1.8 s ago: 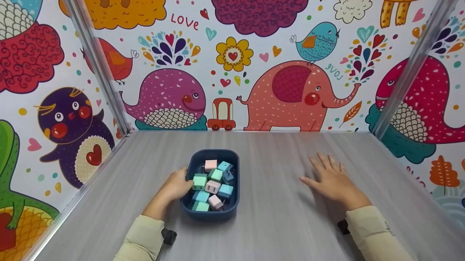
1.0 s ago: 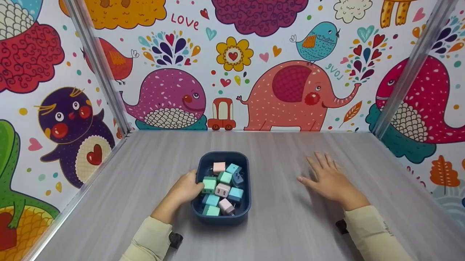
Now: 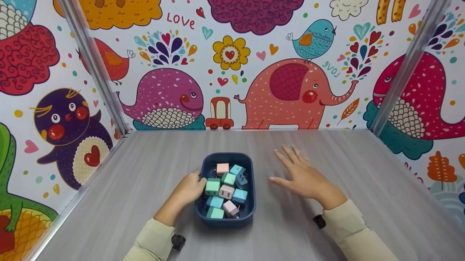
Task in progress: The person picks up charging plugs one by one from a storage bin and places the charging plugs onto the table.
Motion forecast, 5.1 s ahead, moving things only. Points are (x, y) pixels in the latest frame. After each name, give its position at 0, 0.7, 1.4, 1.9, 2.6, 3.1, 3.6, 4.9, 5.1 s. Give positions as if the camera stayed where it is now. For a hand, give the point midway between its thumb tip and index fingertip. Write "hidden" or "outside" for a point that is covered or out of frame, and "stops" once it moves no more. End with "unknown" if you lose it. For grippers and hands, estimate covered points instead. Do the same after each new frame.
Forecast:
green charging plug: (213, 186) (213, 186) (207, 187) (210, 189) (215, 193) (236, 167) (254, 159) (264, 168) (264, 168)
right hand: (272, 169) (219, 183) (212, 192) (209, 197) (213, 198) (233, 172) (252, 162) (263, 169) (262, 171)

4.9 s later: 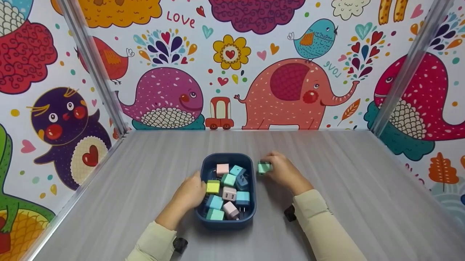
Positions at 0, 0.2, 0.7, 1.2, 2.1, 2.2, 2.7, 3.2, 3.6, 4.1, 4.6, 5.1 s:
right hand: (263, 170) (263, 172) (263, 175) (263, 176) (267, 174) (267, 174) (266, 174) (267, 174) (267, 174) (266, 170) (256, 165) (239, 174)

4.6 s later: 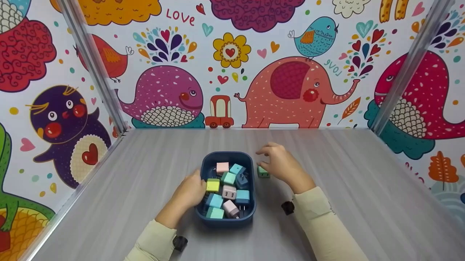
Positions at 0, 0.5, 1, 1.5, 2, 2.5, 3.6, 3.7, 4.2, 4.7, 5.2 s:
pink two-port charging plug: (229, 192) (229, 192) (229, 192) (226, 193) (226, 193) (225, 193) (219, 195) (219, 195) (221, 191) (228, 182) (238, 172)
right hand: (256, 163) (239, 172) (224, 190) (223, 195) (223, 197) (220, 195) (216, 198) (216, 199) (216, 196) (224, 187) (234, 177)

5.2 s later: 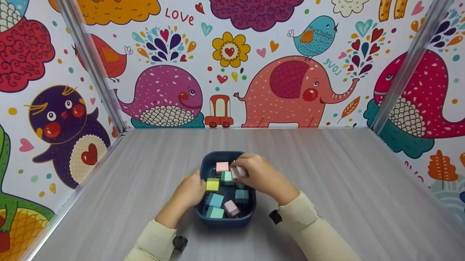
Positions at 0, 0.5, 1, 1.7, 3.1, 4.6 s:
pink two-port charging plug: (238, 172) (251, 162) (267, 158) (278, 161) (277, 170) (278, 170)
right hand: (234, 177) (248, 165) (263, 162) (276, 164) (275, 171) (275, 170)

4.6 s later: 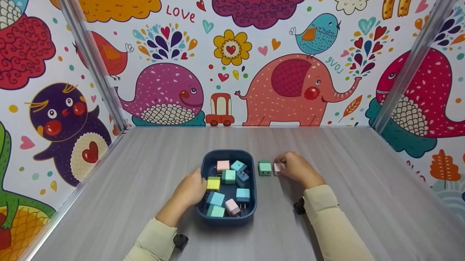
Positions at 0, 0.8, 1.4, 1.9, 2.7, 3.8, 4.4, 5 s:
pale pink charging plug: (232, 207) (232, 207) (232, 207) (232, 207) (232, 207) (232, 205) (231, 197) (230, 193)
right hand: (276, 169) (276, 164) (266, 161) (252, 165) (234, 181) (226, 211) (227, 204) (225, 200)

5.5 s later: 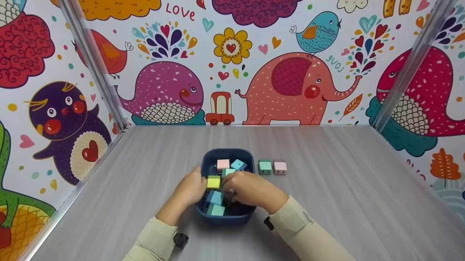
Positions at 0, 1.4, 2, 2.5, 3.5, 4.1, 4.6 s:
right hand: (225, 199) (228, 186) (224, 188) (223, 194) (230, 192) (226, 193) (225, 195)

